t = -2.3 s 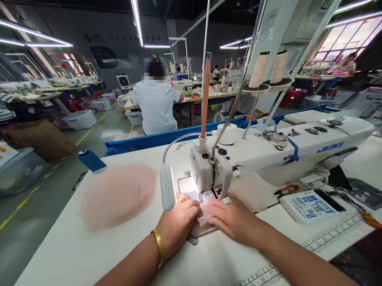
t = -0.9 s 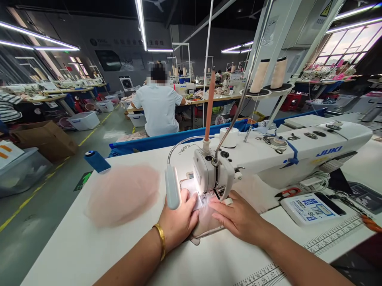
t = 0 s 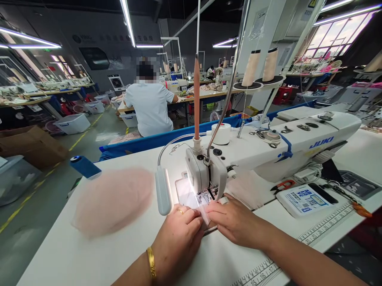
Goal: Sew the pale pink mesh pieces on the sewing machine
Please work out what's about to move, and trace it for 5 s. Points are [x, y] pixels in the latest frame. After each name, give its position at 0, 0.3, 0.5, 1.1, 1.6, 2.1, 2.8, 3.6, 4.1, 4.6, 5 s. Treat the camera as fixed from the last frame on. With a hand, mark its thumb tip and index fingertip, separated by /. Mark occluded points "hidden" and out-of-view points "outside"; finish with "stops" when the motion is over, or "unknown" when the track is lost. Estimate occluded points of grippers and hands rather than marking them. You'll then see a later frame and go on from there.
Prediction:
pale pink mesh piece: [203, 211] [203, 211] [202, 210] [200, 205] [198, 199] [189, 206] [85, 280] [99, 202] hidden hidden hidden
pale pink mesh piece: hidden hidden hidden hidden hidden hidden hidden hidden [245, 180] [249, 207] [222, 270]
left hand: [199, 225]/[201, 234] [197, 223]/[202, 231] [200, 226]/[205, 232] [193, 221]/[202, 225] [193, 208]/[197, 210] unknown
right hand: [218, 219]/[215, 226] [220, 217]/[214, 224] [219, 214]/[211, 218] [217, 213]/[204, 211] [214, 209]/[203, 204] [209, 227]/[193, 221] [105, 285]/[130, 252] [146, 200]/[146, 184] [246, 193]/[244, 186] [251, 224]/[241, 222] outside/[225, 268]

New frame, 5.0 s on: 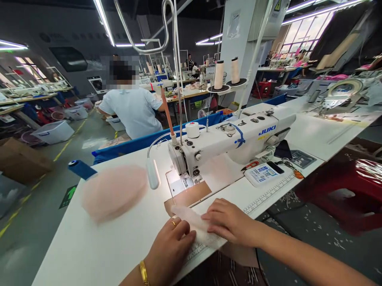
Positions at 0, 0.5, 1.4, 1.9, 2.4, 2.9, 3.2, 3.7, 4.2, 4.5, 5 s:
pale pink mesh piece: [200, 226] [186, 229] [202, 216] [198, 221] [200, 220] [196, 221] [196, 220] [197, 220] [197, 219] [197, 218] [195, 212]
left hand: [188, 232]/[195, 238] [171, 236]/[183, 234] [191, 202]/[185, 207] [186, 200]/[182, 207] [188, 200]/[185, 207] [189, 201]/[184, 203] [189, 201]/[182, 205] [189, 199]/[184, 207] [186, 197]/[190, 203] [187, 198]/[191, 201] [185, 198]/[190, 194]
right hand: [208, 234]/[202, 225] [202, 208]/[204, 215] [204, 205]/[199, 195] [190, 201]/[192, 199] [187, 199]/[192, 201] [189, 199]/[192, 202] [190, 200]/[192, 202] [191, 198]/[194, 200] [191, 192]/[191, 194] [193, 193]/[190, 199] [196, 189]/[189, 190]

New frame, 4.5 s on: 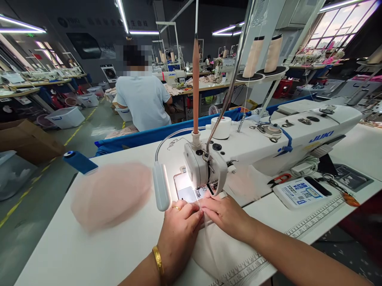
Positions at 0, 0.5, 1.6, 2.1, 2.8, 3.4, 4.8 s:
pale pink mesh piece: [213, 242] [211, 233] [204, 213] [203, 203] [206, 217] [204, 212] [203, 207]
left hand: [201, 214]/[205, 217] [198, 213]/[204, 207] [191, 216]/[197, 225] [197, 208]/[200, 215] [199, 223]/[208, 230] [192, 209]/[202, 211] [194, 211]/[201, 217]
right hand: [207, 206]/[203, 213] [211, 200]/[202, 201] [214, 216]/[213, 221] [209, 194]/[212, 204] [211, 233]/[214, 227] unknown

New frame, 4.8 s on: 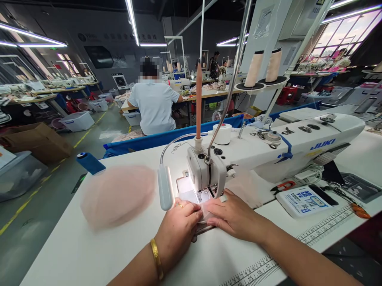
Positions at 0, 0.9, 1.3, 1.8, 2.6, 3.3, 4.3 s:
pale pink mesh piece: [204, 211] [203, 207] [201, 202] [198, 200] [206, 218] [206, 218] [202, 205]
left hand: [195, 214]/[202, 221] [194, 212]/[201, 216] [195, 207]/[199, 211] [194, 210]/[192, 204] [199, 221]/[203, 227] [210, 259]/[206, 215] [197, 204]/[199, 207]
right hand: [209, 220]/[215, 219] [208, 214]/[210, 213] [207, 210]/[203, 202] [209, 206]/[204, 199] [218, 218]/[215, 223] [214, 223]/[213, 226] [211, 202]/[204, 204]

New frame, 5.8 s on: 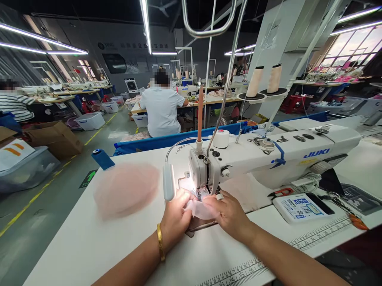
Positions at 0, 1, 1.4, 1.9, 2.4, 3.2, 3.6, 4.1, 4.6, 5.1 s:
pale pink mesh piece: [201, 208] [196, 197] [205, 214] [206, 217] [205, 217] [204, 217] [202, 207] [204, 214] [202, 209] [201, 207]
left hand: [190, 205]/[197, 206] [193, 194]/[199, 201] [197, 217]/[205, 222] [194, 218]/[201, 226] [193, 218]/[198, 227] [192, 208]/[197, 215] [197, 212]/[201, 209] [199, 220]/[204, 229] [191, 211]/[198, 220] [191, 213]/[199, 221]
right hand: [208, 204]/[202, 205] [204, 210]/[200, 209] [216, 226]/[210, 227] [212, 216]/[213, 220] [212, 215]/[212, 221] [210, 234]/[204, 215] [207, 202]/[206, 210] [209, 221]/[211, 226] [209, 209]/[213, 217] [215, 211]/[210, 218]

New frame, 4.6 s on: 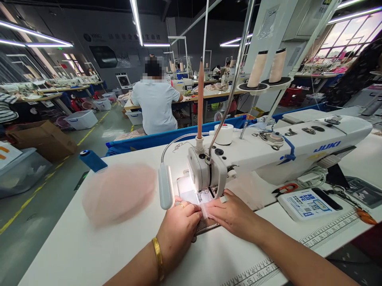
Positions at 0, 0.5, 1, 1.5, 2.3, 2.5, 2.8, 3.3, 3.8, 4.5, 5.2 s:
pale pink mesh piece: [204, 211] [202, 209] [202, 201] [201, 208] [201, 200] [199, 197] [194, 197] [189, 227] [202, 236] [206, 231] [206, 230]
left hand: [192, 215]/[200, 223] [192, 217]/[201, 225] [193, 204]/[199, 210] [194, 213]/[203, 218] [192, 205]/[199, 208] [191, 204]/[198, 201] [190, 214]/[188, 196] [171, 208]/[168, 206] [185, 213]/[187, 222] [192, 212]/[202, 213] [193, 213]/[202, 214]
right hand: [212, 211]/[215, 219] [217, 213]/[212, 220] [210, 207]/[204, 207] [212, 210]/[213, 218] [214, 206]/[208, 209] [211, 206]/[203, 198] [212, 208]/[202, 204] [209, 241]/[198, 251] [209, 234]/[207, 225] [209, 213]/[210, 221] [210, 215]/[212, 224]

